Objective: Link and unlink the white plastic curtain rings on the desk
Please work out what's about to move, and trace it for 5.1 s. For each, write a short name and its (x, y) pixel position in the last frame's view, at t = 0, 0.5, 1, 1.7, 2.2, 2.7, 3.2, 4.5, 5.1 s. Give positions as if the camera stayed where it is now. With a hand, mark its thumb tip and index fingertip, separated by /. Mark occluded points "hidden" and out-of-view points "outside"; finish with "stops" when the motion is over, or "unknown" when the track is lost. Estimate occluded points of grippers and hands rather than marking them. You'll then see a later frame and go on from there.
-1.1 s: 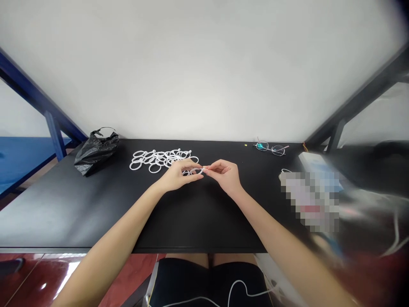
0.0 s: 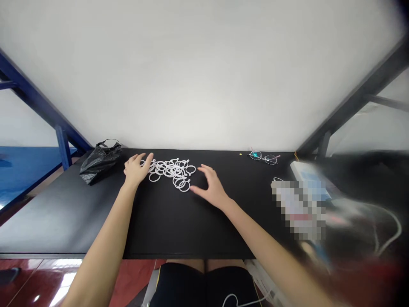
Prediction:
pile of white curtain rings: (170, 170) (173, 169) (205, 175) (201, 175) (199, 180) (200, 182) (208, 169) stops
bunch of white curtain rings: hidden hidden hidden hidden hidden (194, 174) (188, 166) (197, 176) (199, 175)
left hand: (152, 155)/(146, 154) (172, 165)/(171, 158) (205, 174)/(206, 166) (203, 177)/(204, 165) (196, 175)/(199, 169) (195, 176)/(198, 174) (191, 162)/(189, 158) (195, 162)/(207, 165) (188, 158)/(204, 157)
right hand: (190, 187)/(196, 169) (166, 179)/(174, 160) (206, 184)/(203, 171) (201, 185)/(199, 176) (207, 182)/(202, 175) (203, 185)/(201, 178) (195, 190)/(199, 180) (210, 170)/(212, 173) (213, 170)/(213, 165)

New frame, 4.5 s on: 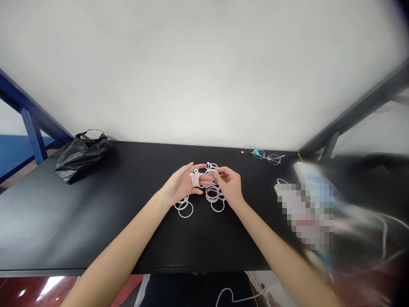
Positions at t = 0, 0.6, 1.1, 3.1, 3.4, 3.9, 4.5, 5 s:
bunch of white curtain rings: (196, 178) (200, 177) (203, 182) (207, 184) (207, 185) (203, 187) (196, 189) (198, 188)
left hand: (195, 162)/(208, 166) (187, 157)/(204, 156) (182, 157)/(210, 158) (214, 189)/(219, 203) (194, 169)/(196, 203) (206, 187)/(202, 176) (197, 187)/(207, 185) (204, 187)/(202, 190)
right hand: (212, 171)/(213, 175) (215, 173)/(215, 166) (208, 184)/(209, 164) (209, 179)/(202, 173) (208, 194)/(202, 183) (199, 201)/(198, 191) (191, 200)/(192, 200) (194, 204)/(193, 202)

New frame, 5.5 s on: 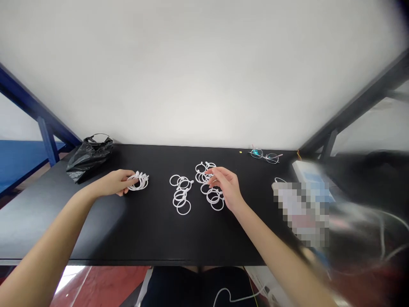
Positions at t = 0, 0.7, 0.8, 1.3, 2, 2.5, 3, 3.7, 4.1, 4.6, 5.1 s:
bunch of white curtain rings: (181, 188) (182, 188) (182, 188) (175, 170) (177, 171) (189, 176) (193, 182) (189, 191) (189, 175) (200, 183) (201, 188)
left hand: (140, 185)/(134, 187) (183, 183)/(176, 180) (182, 185)/(180, 180) (179, 168)/(175, 158) (180, 160)/(183, 157) (184, 161)/(196, 166) (191, 169)/(199, 163) (179, 175)/(208, 191) (202, 192)/(207, 196) (212, 207)/(215, 212) (211, 202)/(211, 213)
right hand: (213, 169)/(209, 173) (214, 168)/(211, 172) (214, 168)/(211, 172) (181, 208)/(176, 204) (195, 186)/(196, 191) (198, 185)/(198, 183) (197, 185)/(198, 177) (196, 186)/(189, 185) (201, 179)/(194, 175) (195, 184)/(195, 178) (194, 186)/(194, 184)

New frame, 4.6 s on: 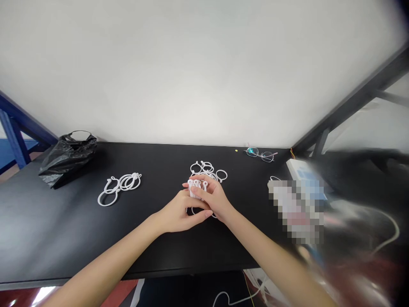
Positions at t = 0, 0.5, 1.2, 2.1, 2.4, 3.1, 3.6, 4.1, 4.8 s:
bunch of white curtain rings: (197, 188) (198, 193) (191, 194) (189, 189) (187, 191) (188, 193) (185, 196) (177, 179) (135, 181)
left hand: (209, 212)/(212, 216) (209, 207)/(209, 218) (180, 180)/(171, 212) (189, 191)/(198, 175) (193, 189)/(195, 183) (192, 187)/(196, 183) (193, 189)/(182, 198) (171, 180)/(170, 186) (129, 178)/(124, 170)
right hand: (191, 187)/(190, 180) (189, 189)/(189, 186) (195, 210)/(189, 189) (186, 201)/(186, 199) (181, 204)/(185, 202) (188, 192)/(188, 200) (186, 204)/(192, 217) (190, 189)/(187, 182) (204, 174)/(200, 175)

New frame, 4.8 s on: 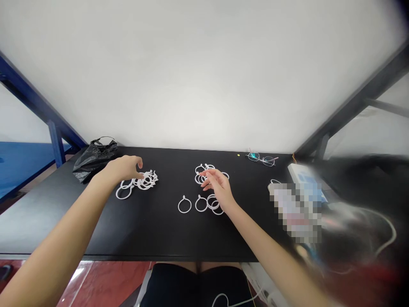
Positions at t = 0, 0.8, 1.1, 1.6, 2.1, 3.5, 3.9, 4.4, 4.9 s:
bunch of white curtain rings: (147, 180) (145, 192) stops
bunch of white curtain rings: hidden (188, 201) (188, 199) (191, 181) (197, 185) (190, 179) (190, 177) (200, 182) (199, 186)
left hand: (143, 177)/(139, 170) (188, 207)/(184, 206) (184, 200)/(186, 201) (196, 181)/(197, 178) (200, 194)/(203, 191) (192, 167)/(197, 166) (189, 166)/(201, 171) (209, 199)/(215, 205) (211, 202)/(214, 208)
right hand: (206, 172)/(203, 174) (200, 205)/(207, 194) (205, 196)/(203, 193) (219, 202)/(216, 204) (216, 208)/(214, 206) (202, 183)/(203, 169) (206, 176)/(208, 177) (196, 184)/(194, 178) (199, 177)/(195, 181)

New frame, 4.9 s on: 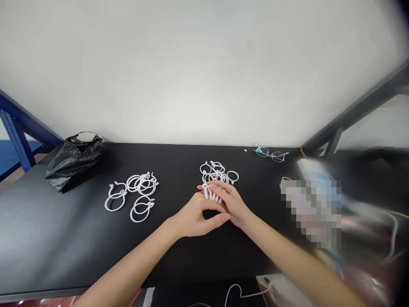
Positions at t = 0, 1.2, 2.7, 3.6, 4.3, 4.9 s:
bunch of white curtain rings: (212, 194) (202, 195) (200, 203) (152, 181) (160, 178) (160, 178)
left hand: (230, 215)/(232, 221) (200, 195)/(212, 190) (208, 184)/(202, 203) (152, 179)/(145, 185) (208, 183)/(207, 176) (206, 182)/(208, 179)
right hand: (211, 184)/(205, 186) (198, 202)/(197, 205) (208, 206)/(209, 222) (219, 182)/(212, 182) (240, 164)/(237, 163) (219, 183)/(217, 177)

